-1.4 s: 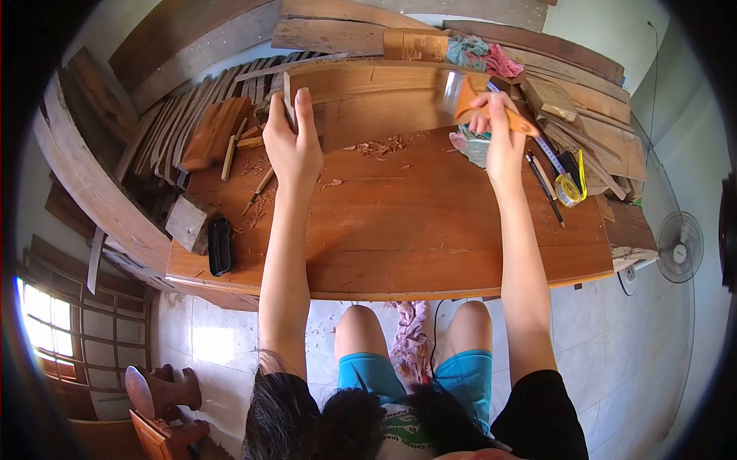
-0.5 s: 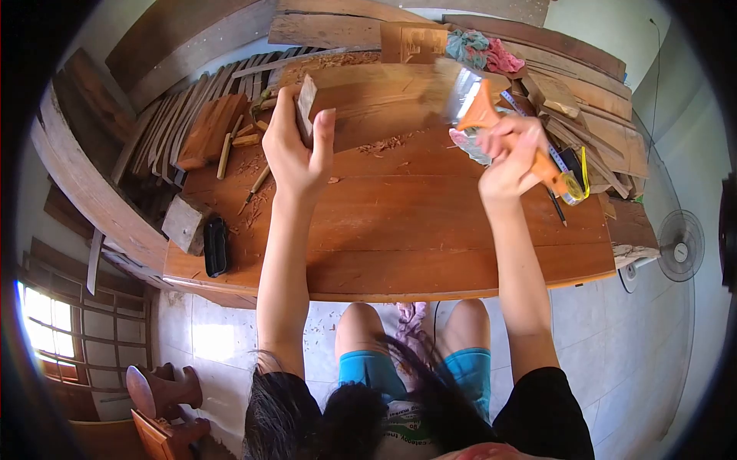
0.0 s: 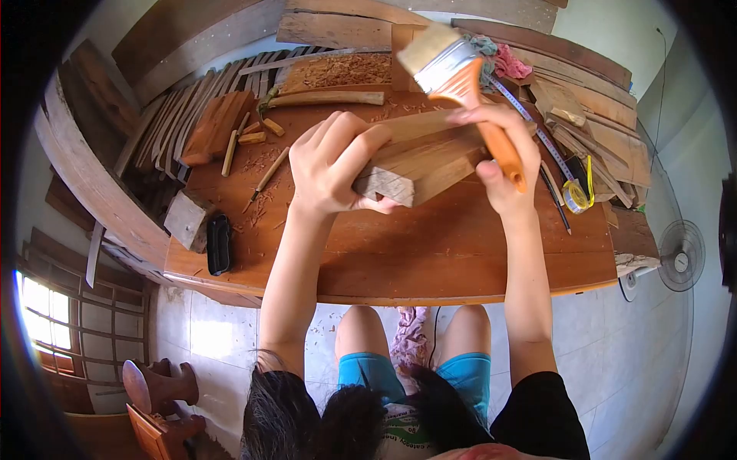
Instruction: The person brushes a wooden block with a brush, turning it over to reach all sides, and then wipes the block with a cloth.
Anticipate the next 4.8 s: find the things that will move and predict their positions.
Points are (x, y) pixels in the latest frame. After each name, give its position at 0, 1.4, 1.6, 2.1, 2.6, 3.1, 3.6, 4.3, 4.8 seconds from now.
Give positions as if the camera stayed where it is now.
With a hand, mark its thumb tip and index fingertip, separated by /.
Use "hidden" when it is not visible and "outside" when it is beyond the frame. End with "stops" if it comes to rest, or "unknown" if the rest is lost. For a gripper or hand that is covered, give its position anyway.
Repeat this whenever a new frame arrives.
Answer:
curved wooden block: (420, 155) (426, 161) (354, 151) (364, 147) (347, 126) (402, 139) (336, 111) (336, 94) (333, 101)
orange-handled paintbrush: (466, 90) (556, 163) (449, 253) (327, 296) (347, 200) (542, 116) (509, 97) (436, 61) (484, 118)
left hand: (414, 212)/(380, 128) (421, 192)/(413, 124) (417, 180)/(406, 117) (409, 172)/(400, 119) (396, 148)/(381, 111) (409, 168)/(389, 117) (297, 139)/(280, 78) (260, 102)/(262, 75) (258, 95)/(255, 81)
right hand: (465, 172)/(470, 118) (562, 206)/(571, 138) (439, 319)/(457, 232) (322, 297)/(315, 288) (332, 228)/(337, 205) (591, 105)/(564, 104) (580, 92)/(538, 80) (482, 54)/(444, 45) (507, 132)/(495, 116)

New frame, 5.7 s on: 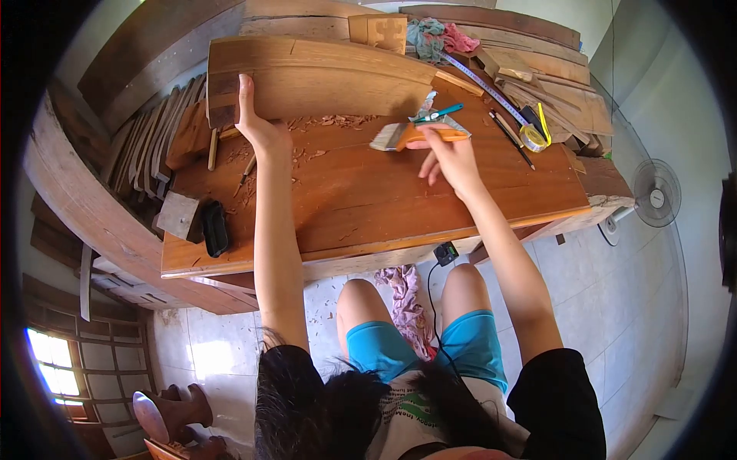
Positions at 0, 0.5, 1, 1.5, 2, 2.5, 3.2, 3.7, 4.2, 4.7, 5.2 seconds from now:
curved wooden block: (317, 79) (313, 78) (315, 79) (316, 79) (313, 79) (325, 68) (297, 67) (297, 80) (316, 67) (276, 74) (303, 80)
orange-handled paintbrush: (415, 136) (468, 124) (473, 127) (392, 116) (436, 123) (329, 108) (355, 97) (419, 117) (300, 96) (335, 80) (394, 101)
left hand: (241, 78)/(249, 70) (244, 78)/(248, 71) (244, 78)/(250, 70) (245, 78)/(248, 71) (249, 76)/(245, 70) (262, 78)/(251, 76) (273, 76)/(257, 72) (255, 82)/(242, 81) (264, 86)/(254, 84) (220, 120)/(236, 92) (235, 95)/(237, 89)
right hand: (428, 129)/(420, 129) (474, 116)/(470, 119) (471, 127)/(471, 123) (396, 136)/(389, 113) (432, 131)/(430, 118) (356, 125)/(335, 111) (383, 115)/(364, 99) (423, 122)/(416, 113) (331, 105)/(304, 93) (370, 81)/(341, 71) (422, 96)/(403, 92)

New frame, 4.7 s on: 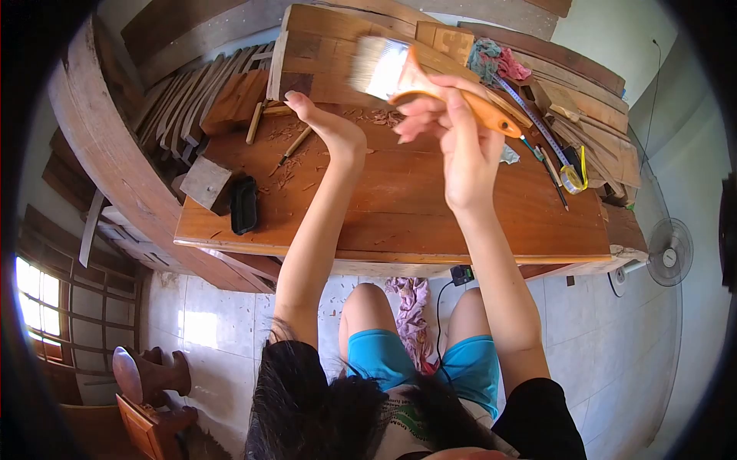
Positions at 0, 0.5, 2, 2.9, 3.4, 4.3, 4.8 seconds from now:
curved wooden block: (351, 60) (377, 74) (384, 109) (369, 77) (340, 77) (385, 109) (365, 79)
orange-handled paintbrush: (424, 84) (463, 118) (470, 79) (501, 111) (484, 83) (301, 9) (567, 107)
left hand: (285, 92)/(301, 69) (306, 70)/(304, 65) (361, 69)/(342, 39) (361, 84)/(278, 63) (384, 105)/(296, 62) (419, 133)/(322, 47) (405, 110)/(300, 61)
right hand: (460, 94)/(430, 76) (492, 120)/(472, 110) (436, 131)/(464, 94) (505, 102)/(493, 106) (517, 62)/(479, 66) outside/(330, 15) (576, 96)/(562, 94)

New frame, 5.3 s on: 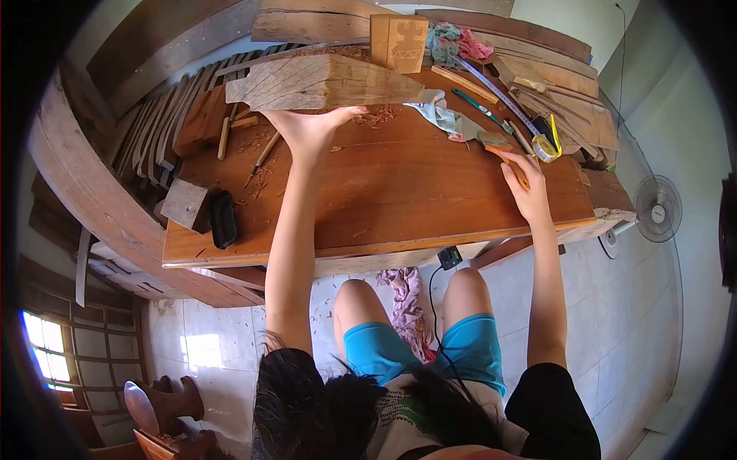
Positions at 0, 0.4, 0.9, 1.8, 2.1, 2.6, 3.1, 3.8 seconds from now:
curved wooden block: (322, 84) (316, 81) (319, 82) (315, 80) (312, 79) (321, 81) (324, 82) (334, 94)
orange-handled paintbrush: (507, 155) (517, 160) (516, 160) (518, 166) stops
light blue and pink cloth: (449, 120) (449, 120) (449, 120) (492, 125) (502, 122) (483, 120) (472, 122) (498, 140)
left hand: (360, 105)/(272, 73) (330, 93)/(239, 78) (328, 92)/(253, 74) (257, 92)/(213, 85) (245, 95)/(218, 90) (248, 98)/(223, 86) (249, 98)/(225, 77) (239, 114)/(256, 62)
right hand: (505, 167)/(504, 154) (515, 174)/(520, 161) (513, 185)/(519, 170) (513, 114)/(495, 103) (527, 115)/(509, 102) (484, 114)/(484, 105) (478, 114)/(475, 112) (520, 119)/(500, 102)

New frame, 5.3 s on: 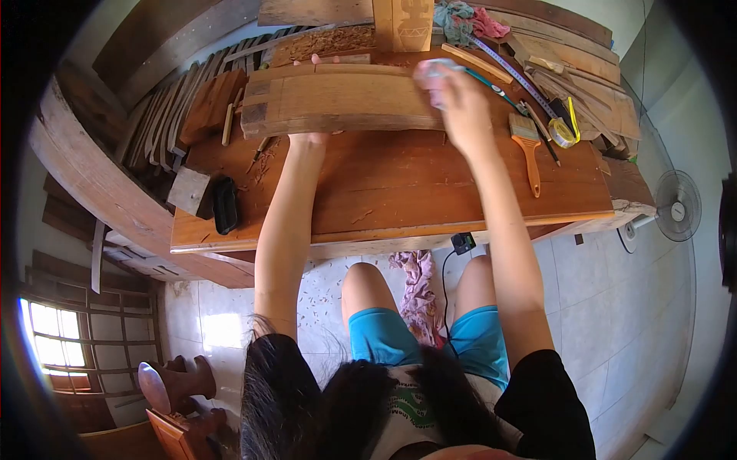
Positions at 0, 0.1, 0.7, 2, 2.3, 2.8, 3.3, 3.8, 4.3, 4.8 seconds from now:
curved wooden block: (357, 100) (358, 99) (351, 98) (379, 98) (367, 99) (392, 97) (396, 108) (399, 106) (405, 105) (409, 107)
light blue and pink cloth: (433, 78) (398, 82) (472, 82) (328, 79) (403, 83) (445, 95) (437, 96) (302, 114) (305, 92) (305, 97)
left hand: (279, 85)/(294, 62) (276, 82)/(301, 55) (277, 76)/(293, 58) (269, 105)/(300, 56) (288, 78)/(301, 57) (286, 75)/(328, 48) (283, 76)/(334, 67) (272, 76)/(329, 58) (282, 79)/(330, 62) (289, 80)/(319, 66)
right hand: (439, 79)/(435, 67) (364, 101)/(384, 71) (451, 82)/(471, 72) (298, 135)/(319, 59) (371, 143)/(406, 69) (404, 135)/(442, 72) (401, 138)/(434, 75) (286, 168)/(294, 98) (280, 143)/(299, 80) (290, 153)/(305, 82)

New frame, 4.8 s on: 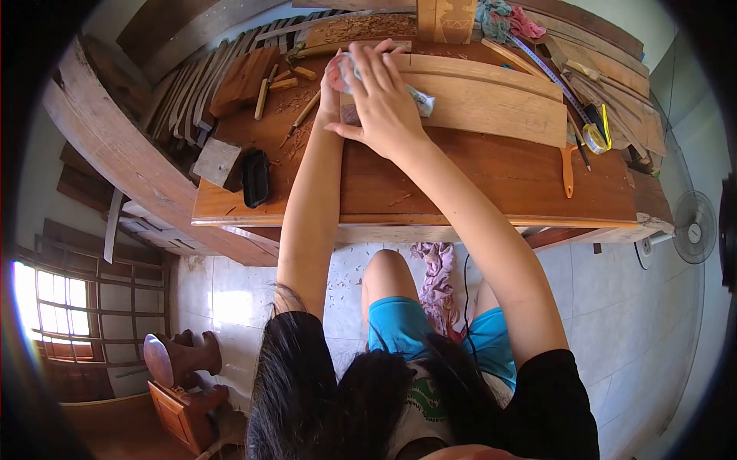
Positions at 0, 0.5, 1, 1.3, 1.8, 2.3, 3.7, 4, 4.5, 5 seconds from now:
curved wooden block: (451, 97) (452, 96) (471, 102) (460, 103) (457, 103) (470, 105) (459, 103) (471, 102) (475, 102) (455, 102)
light blue and pink cloth: (351, 75) (362, 76) (423, 80) (358, 103) (347, 123) (420, 98) (544, 89) (435, 77) (433, 76) (528, 91)
left hand: (333, 57)/(362, 47) (333, 57)/(375, 47) (344, 49)/(398, 54) (350, 50)/(400, 55) (361, 57)/(401, 61) (363, 61)/(401, 62) (357, 53)/(401, 63) (355, 53)/(396, 64) (357, 54)/(399, 63) (361, 52)/(400, 61)
right hand: (330, 129)/(353, 60) (329, 125)/(373, 57) (374, 120)/(434, 65) (332, 151)/(360, 85) (346, 164)/(349, 107) (399, 134)/(428, 84) (510, 88)/(548, 77) (390, 98)/(431, 57) (400, 106)/(432, 57) (492, 95)/(540, 80)

